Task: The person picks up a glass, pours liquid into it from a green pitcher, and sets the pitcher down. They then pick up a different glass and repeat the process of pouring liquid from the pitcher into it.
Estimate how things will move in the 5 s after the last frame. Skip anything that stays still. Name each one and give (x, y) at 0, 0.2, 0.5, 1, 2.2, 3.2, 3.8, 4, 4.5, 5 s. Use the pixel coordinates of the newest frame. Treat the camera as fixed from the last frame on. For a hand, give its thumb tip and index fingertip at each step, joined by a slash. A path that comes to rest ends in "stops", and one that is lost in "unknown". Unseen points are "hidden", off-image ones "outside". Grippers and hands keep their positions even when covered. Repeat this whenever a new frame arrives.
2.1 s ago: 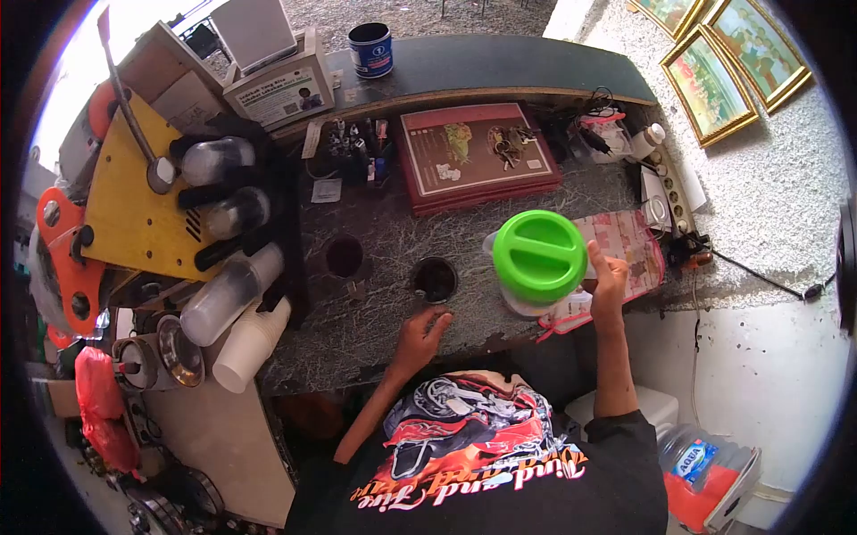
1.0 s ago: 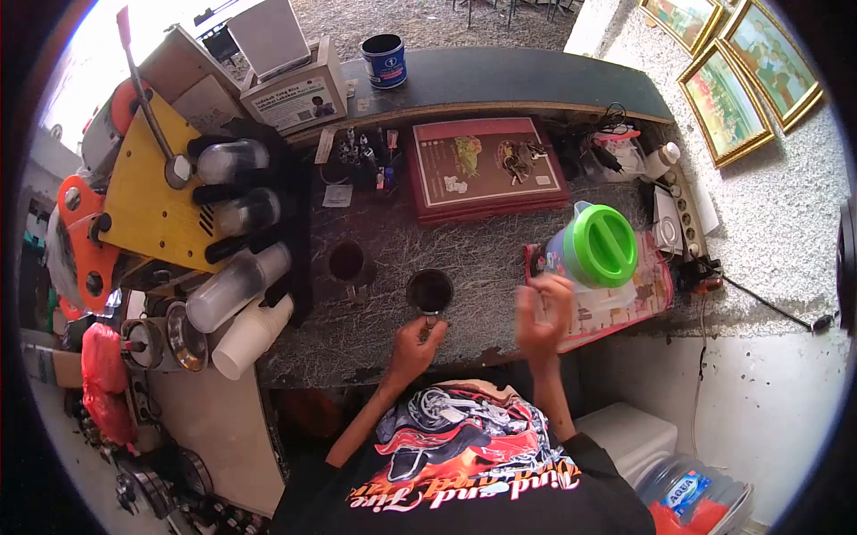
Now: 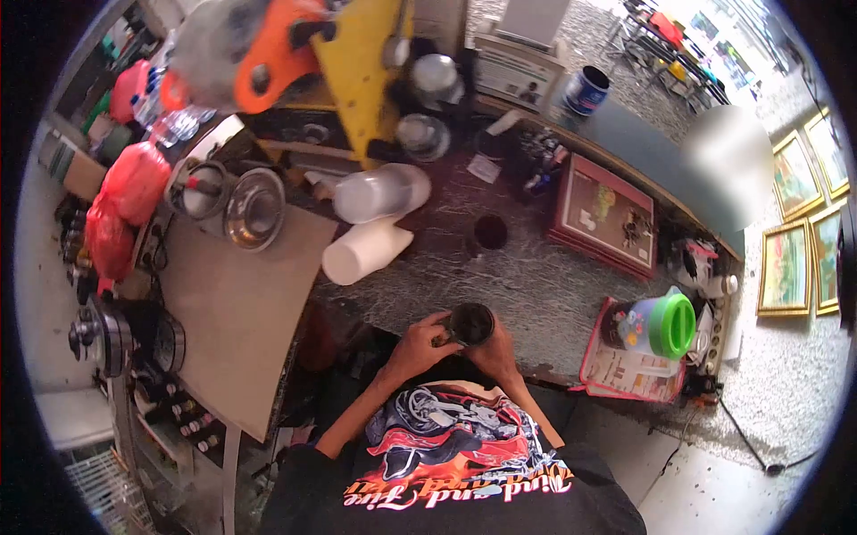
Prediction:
glass mug: (469, 325) (424, 328) (349, 318) (272, 311) (214, 323) (185, 359) (184, 368) stops
left hand: (459, 348)/(440, 344) (413, 352)/(396, 348) (343, 343)/(330, 344) (273, 332)/(266, 337) (223, 341)/(219, 353) (194, 371)/(189, 374) (192, 378)/(181, 385) (197, 374)/(183, 391) (202, 372)/(184, 392) (204, 375)/(189, 393)
right hand: (460, 342)/(476, 308) (420, 344)/(433, 309) (353, 335)/(356, 297) (276, 325)/(269, 292) (223, 336)/(209, 309) (200, 366)/(183, 343) (200, 374)/(183, 351) (202, 373)/(184, 349) (202, 369)/(184, 348) (210, 364)/(189, 343)

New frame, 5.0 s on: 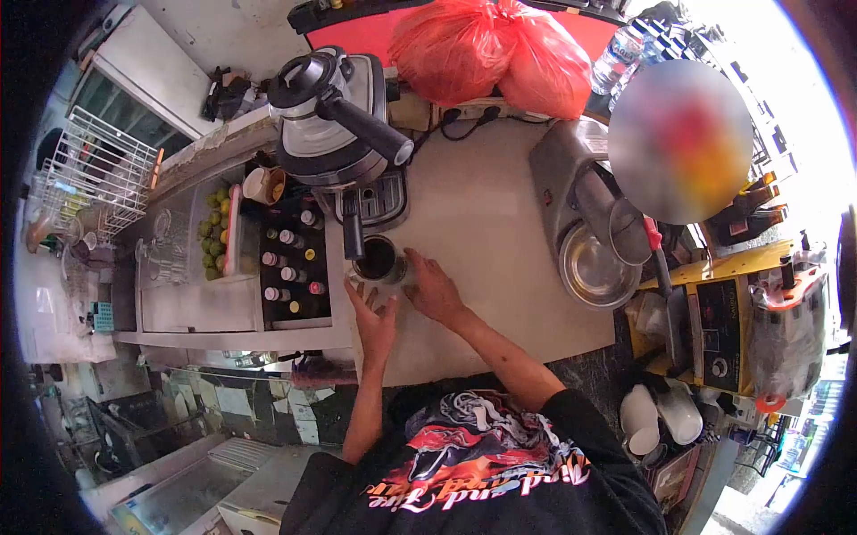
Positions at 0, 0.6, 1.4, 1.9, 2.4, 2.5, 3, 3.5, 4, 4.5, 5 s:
glass mug: (651, 450) (651, 450) (651, 450) (651, 450) (651, 456) (650, 458) (611, 452) (566, 400) (489, 359) (450, 349) (408, 339)
left hand: (395, 298)/(347, 278) (434, 326)/(414, 292) (496, 346)/(494, 331) (573, 423)/(575, 414) (606, 466)/(619, 441) (608, 467)/(625, 436) (580, 467)/(610, 428) (537, 426)/(554, 371) (484, 390)/(475, 335) (456, 379)/(435, 329) (409, 360)/(388, 317)
right hand: (408, 291)/(412, 249) (506, 330)/(515, 307) (566, 393)/(567, 388) (605, 466)/(608, 464) (630, 451)/(648, 443) (630, 451)/(648, 445) (586, 448)/(616, 435) (543, 403)/(573, 376) (483, 365)/(495, 335) (449, 360)/(456, 324) (424, 350)/(422, 316)

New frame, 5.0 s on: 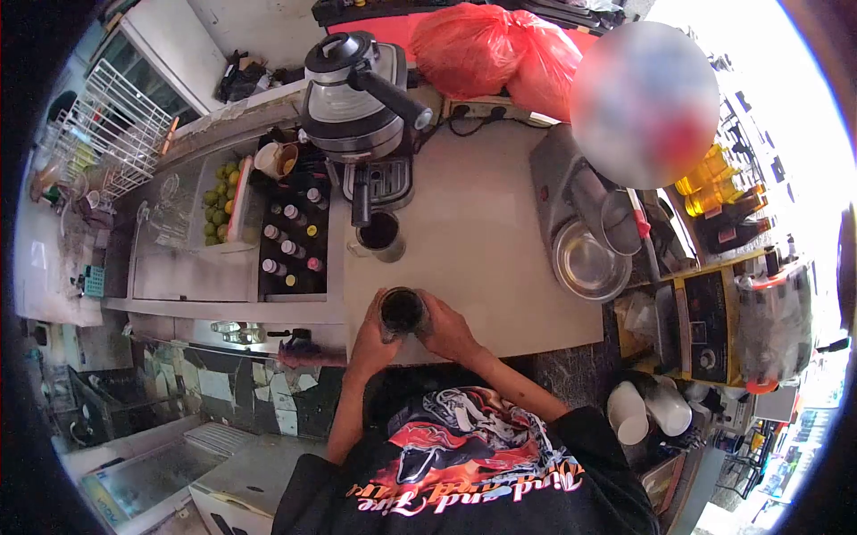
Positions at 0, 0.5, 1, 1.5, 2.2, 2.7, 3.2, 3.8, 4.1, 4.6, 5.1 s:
glass mug: (403, 312) (386, 312) (386, 312) stops
left hand: (401, 335)/(384, 291) (380, 322)/(370, 295) (374, 316)/(372, 294) (372, 313)/(372, 292) (369, 320)/(366, 303) (381, 336)/(384, 334) (449, 335)/(451, 334) (535, 348)/(534, 347) (562, 389)/(559, 383) (560, 484)/(559, 476) (559, 493)/(559, 486)
right hand: (417, 327)/(418, 292) (406, 330)/(404, 293) (406, 328)/(406, 291) (405, 324)/(408, 290) (407, 324)/(408, 292) (417, 319)/(417, 288) (515, 341)/(507, 331) (563, 420)/(564, 409) (568, 467)/(571, 460) outside outside

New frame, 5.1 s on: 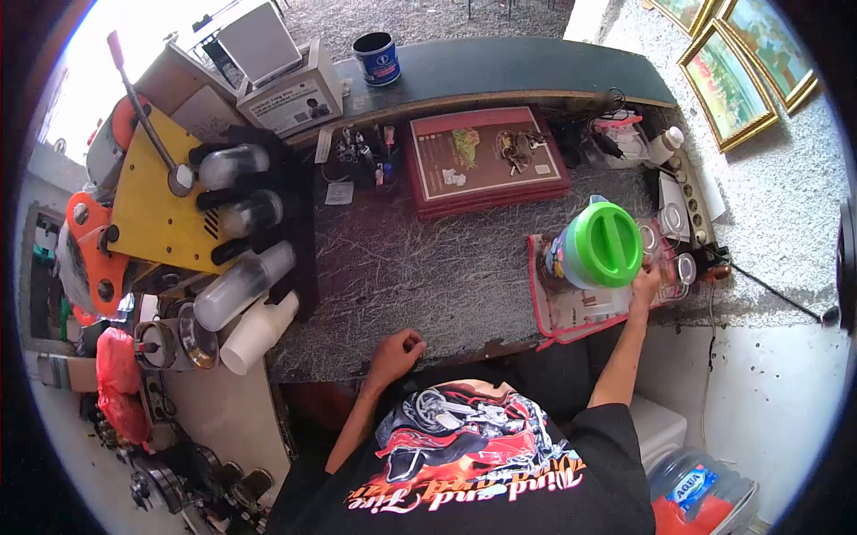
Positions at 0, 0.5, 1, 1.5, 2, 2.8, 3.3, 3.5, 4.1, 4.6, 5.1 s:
plastic pitcher with green lid: (593, 249) (593, 249) (593, 249) (593, 249) (593, 249) (589, 245) (521, 284) (499, 296) (490, 293) stops
glass mug: (647, 241) (706, 290) (443, 322) (429, 291) (432, 286) stops
left hand: (423, 345)/(417, 341) (446, 333)/(443, 324) (464, 376)/(430, 282) (446, 315)/(429, 267) (445, 314)/(434, 265) (443, 325)/(447, 316) stops
right hand: (635, 258)/(644, 256) (693, 309)/(692, 305) (482, 310)/(450, 311) (457, 292)/(423, 317) (451, 303)/(439, 323) (623, 270)/(610, 292) (554, 296)/(565, 322) (517, 311)/(537, 324) (491, 306)/(520, 312) stops

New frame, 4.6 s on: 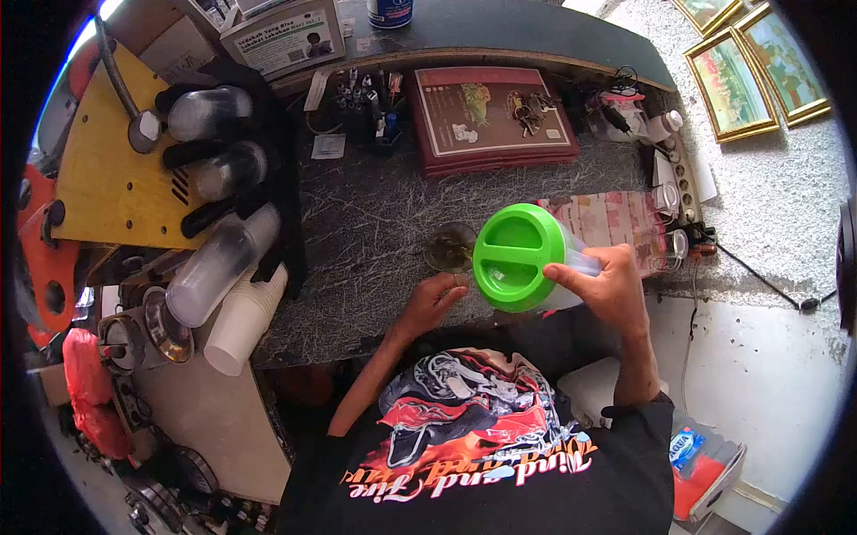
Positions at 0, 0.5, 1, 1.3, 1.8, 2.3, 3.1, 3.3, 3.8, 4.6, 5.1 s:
plastic pitcher with green lid: (529, 258) (532, 257) (530, 256) (529, 256) (527, 257) (527, 258) (528, 260) (530, 260) (591, 235) (612, 225) (612, 225)
glass mug: (451, 247) (451, 247) (451, 247) (451, 247) (451, 247) (451, 247) (451, 247) (451, 247) (451, 247) (453, 247) (423, 237)
left hand: (463, 292)/(463, 285) (463, 291)/(465, 286) (464, 291)/(464, 285) (464, 289)/(464, 286) (464, 291)/(464, 286) (464, 289)/(464, 286) (462, 290)/(466, 282) (464, 289)/(468, 280) (464, 289)/(464, 284) (459, 285)/(461, 295) (428, 272)/(431, 281)
right hand: (548, 271)/(567, 277) (550, 272)/(570, 275) (545, 270)/(565, 271) (544, 270)/(565, 271) (543, 271)/(561, 271) (541, 271)/(560, 272) (546, 272)/(565, 280) (560, 270)/(567, 280) (649, 248)/(632, 266) (590, 269)/(610, 261) (434, 261)/(438, 224)

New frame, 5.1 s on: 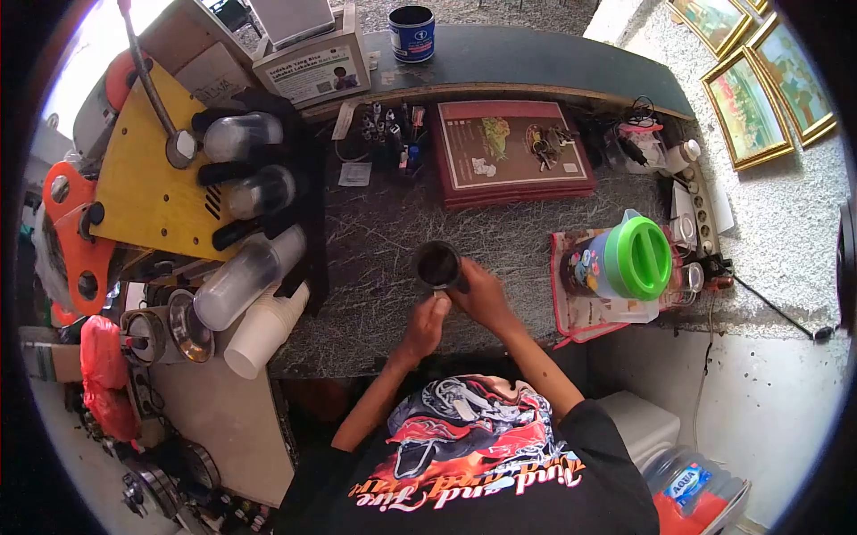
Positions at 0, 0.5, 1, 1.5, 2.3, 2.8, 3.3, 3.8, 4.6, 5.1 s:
plastic pitcher with green lid: (621, 261) (621, 261) (621, 261) (621, 261) (621, 261) (621, 261) (621, 261) (621, 261) (575, 272) (532, 290)
glass mug: (438, 266) (372, 243) stops
glass mug: (687, 278) (687, 278) (687, 278) (690, 275) (613, 289) (444, 297) (445, 290) (452, 287) stops
left hand: (441, 300)/(444, 308) (375, 270)/(382, 286) (373, 285)/(365, 278) (439, 320)/(437, 316) (530, 349)/(522, 269) (462, 319)/(431, 277) (462, 309)/(432, 269) (470, 305)/(435, 271) (465, 321)/(463, 320) (465, 321)/(469, 321)
right hand: (449, 289)/(453, 255) (392, 269)/(396, 231) (507, 307)/(508, 293) (683, 267)/(715, 270) (670, 313)/(648, 263) (474, 271)/(456, 272) (474, 272)/(474, 281) (675, 297)/(686, 300) (619, 285)/(624, 313) (539, 304)/(570, 313)

